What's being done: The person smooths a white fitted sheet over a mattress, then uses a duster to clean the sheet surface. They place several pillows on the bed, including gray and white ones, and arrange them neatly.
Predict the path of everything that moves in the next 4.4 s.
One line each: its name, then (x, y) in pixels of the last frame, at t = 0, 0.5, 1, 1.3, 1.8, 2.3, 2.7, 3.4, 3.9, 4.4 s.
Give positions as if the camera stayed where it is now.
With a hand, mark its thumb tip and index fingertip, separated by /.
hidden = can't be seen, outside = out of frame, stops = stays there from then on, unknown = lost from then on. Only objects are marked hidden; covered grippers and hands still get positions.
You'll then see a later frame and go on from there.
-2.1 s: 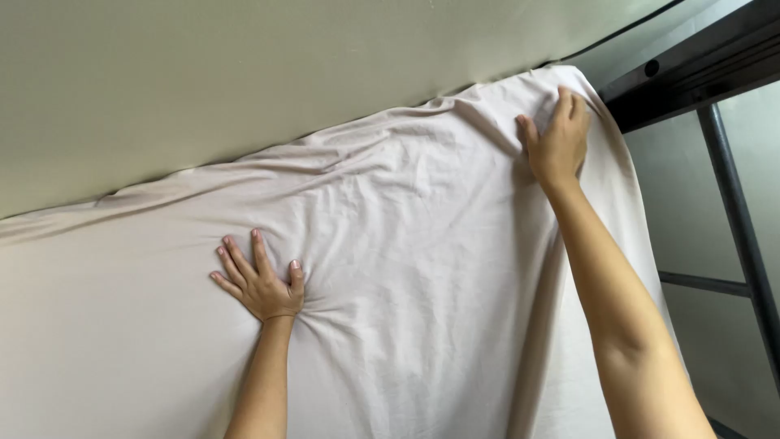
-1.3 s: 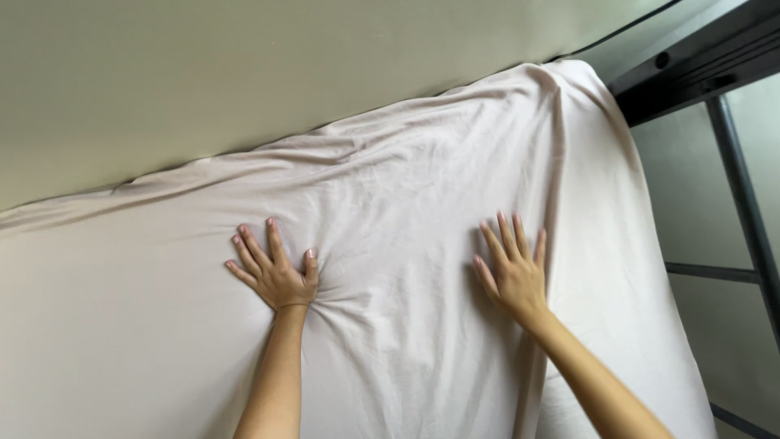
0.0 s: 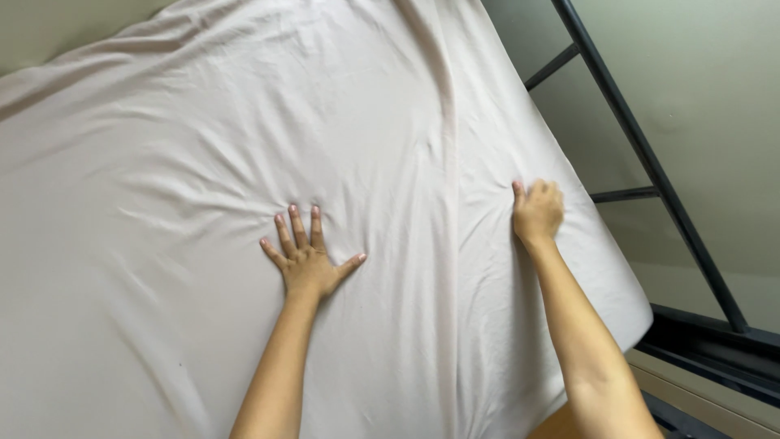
white fitted sheet: (292, 232) (303, 226) (311, 208) (337, 192) (364, 137) (343, 130) (321, 145) (290, 153) (289, 145) (303, 118)
left hand: (367, 259)/(312, 208) (371, 261)/(318, 211) (371, 260)/(315, 215) (367, 259)/(319, 213) (303, 143)/(255, 148) stops
right hand: (517, 186)/(539, 195) (554, 168)/(561, 171) (576, 135)/(575, 145) (579, 138)/(577, 145) (559, 118)/(561, 113) outside outside outside outside (374, 2)/outside

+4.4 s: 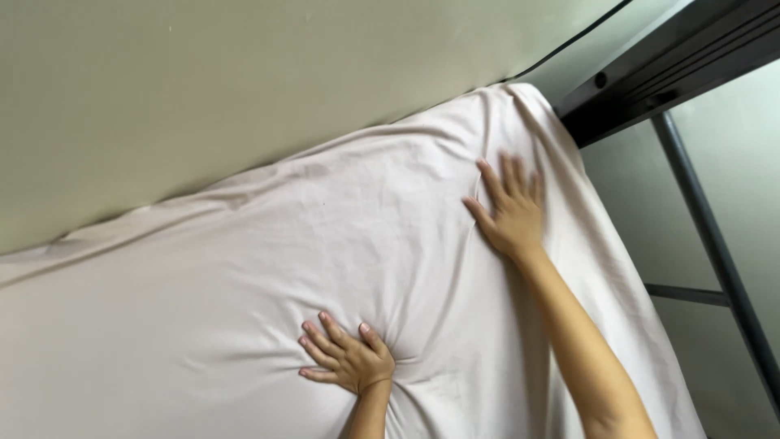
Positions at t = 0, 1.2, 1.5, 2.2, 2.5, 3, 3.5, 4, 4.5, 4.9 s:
white fitted sheet: (372, 293) (381, 401) (366, 405) outside outside outside outside outside (349, 435) (394, 425)
left hand: (362, 324)/(320, 314) (390, 371)/(344, 325) outside/(377, 424) outside outside outside outside outside outside outside
right hand: (467, 201)/(483, 161) outside outside outside outside outside outside outside outside outside

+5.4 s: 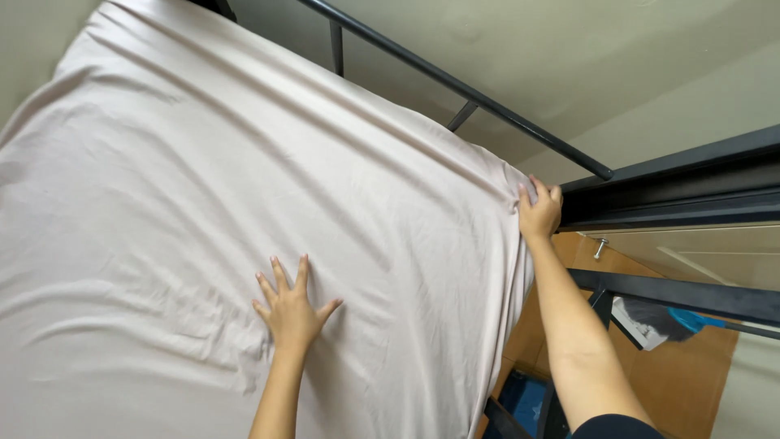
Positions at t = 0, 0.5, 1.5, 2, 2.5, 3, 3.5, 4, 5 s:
white fitted sheet: (256, 244) (266, 231) (262, 259) (215, 350) outside outside outside outside outside
left hand: (341, 303)/(303, 253) (346, 307)/(312, 256) (343, 303)/(307, 251) (322, 380)/(284, 352) outside outside outside outside outside
right hand: (530, 185)/(535, 180) (540, 168)/(539, 173) (571, 200)/(555, 225) (398, 237)/(424, 202) (365, 374)/(388, 326) (368, 427)/(378, 423) outside/(386, 436) (370, 434)/(382, 431) (120, 426)/(101, 387)

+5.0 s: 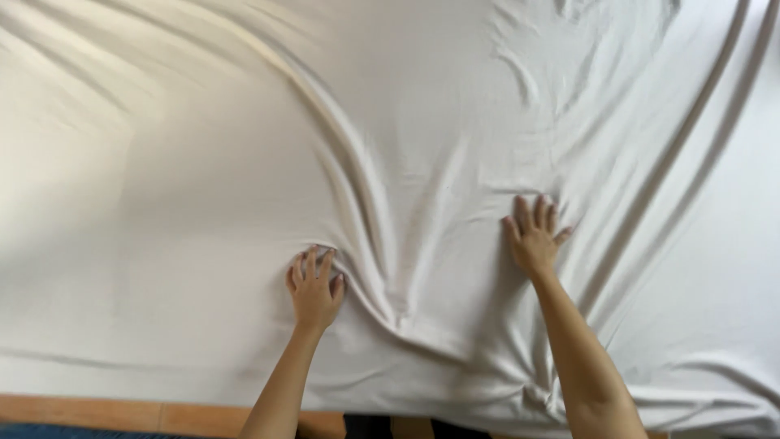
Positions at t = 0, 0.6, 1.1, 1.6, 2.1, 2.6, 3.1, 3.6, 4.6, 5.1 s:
white fitted sheet: (384, 207) (429, 169) (434, 169) (456, 142) (441, 143) (437, 128) (419, 121) (435, 90) (505, 88) (522, 121)
left hand: (340, 278)/(332, 254) (359, 230)/(342, 205) (452, 195)/(429, 154) (516, 132)/(487, 93) (503, 135)/(479, 96) (503, 137)/(480, 91) (529, 102)/(501, 48) (532, 79)/(533, 10) (575, 14)/outside (547, 68)/(534, 34)
right hand: (505, 222)/(524, 198) (599, 143)/(608, 153) (650, 119)/(658, 136) (663, 98)/(688, 98) (751, 80)/(759, 97) (631, 58)/(636, 63) (661, 14)/(669, 24) outside (714, 48)/(755, 28) (747, 91)/(765, 73)

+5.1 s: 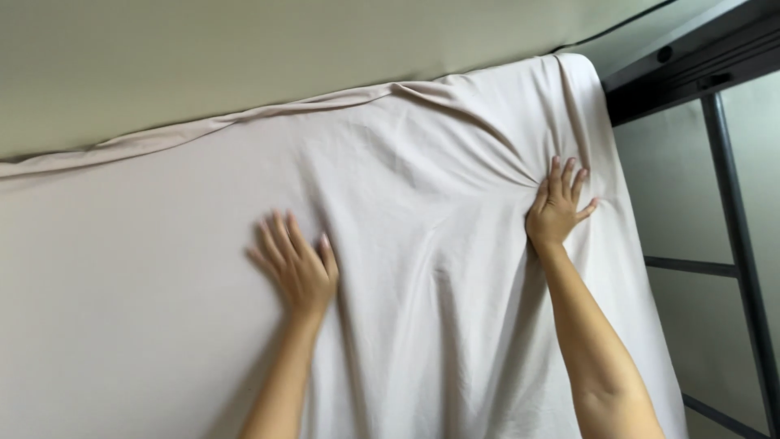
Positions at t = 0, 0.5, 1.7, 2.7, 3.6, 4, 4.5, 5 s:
white fitted sheet: (341, 274) (363, 281) (309, 388) outside outside outside outside outside
left hand: (324, 240)/(286, 214) (387, 283)/(355, 245) (364, 417)/(341, 372) outside outside outside outside outside
right hand: (547, 180)/(556, 156) (516, 251)/(562, 235) (547, 381)/(564, 357) (427, 408)/(448, 374) outside outside outside/(191, 390) (250, 389)/(279, 358)

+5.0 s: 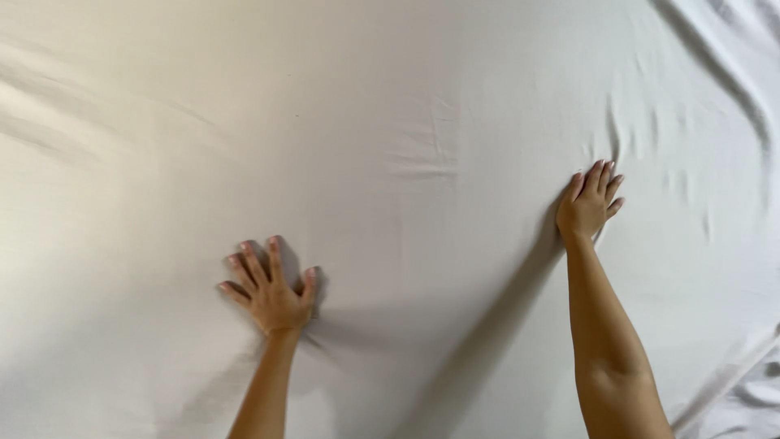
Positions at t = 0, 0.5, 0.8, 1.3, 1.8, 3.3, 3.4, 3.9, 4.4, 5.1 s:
white fitted sheet: (390, 219) (314, 211) stops
gray fluffy duster: hidden hidden hidden hidden hidden outside outside outside outside (485, 49)
left hand: (312, 270)/(271, 238) (343, 282)/(299, 252) (285, 266)/(244, 227) (85, 338)/(24, 338) (84, 377)/(11, 410) outside outside outside outside/(298, 427) (431, 330)/(414, 334)
right hand: (576, 180)/(602, 166) (563, 161)/(563, 159) (351, 121)/(353, 118) (202, 265)/(199, 236) (118, 347)/(93, 311) outside outside outside outside (420, 220)/(434, 169)

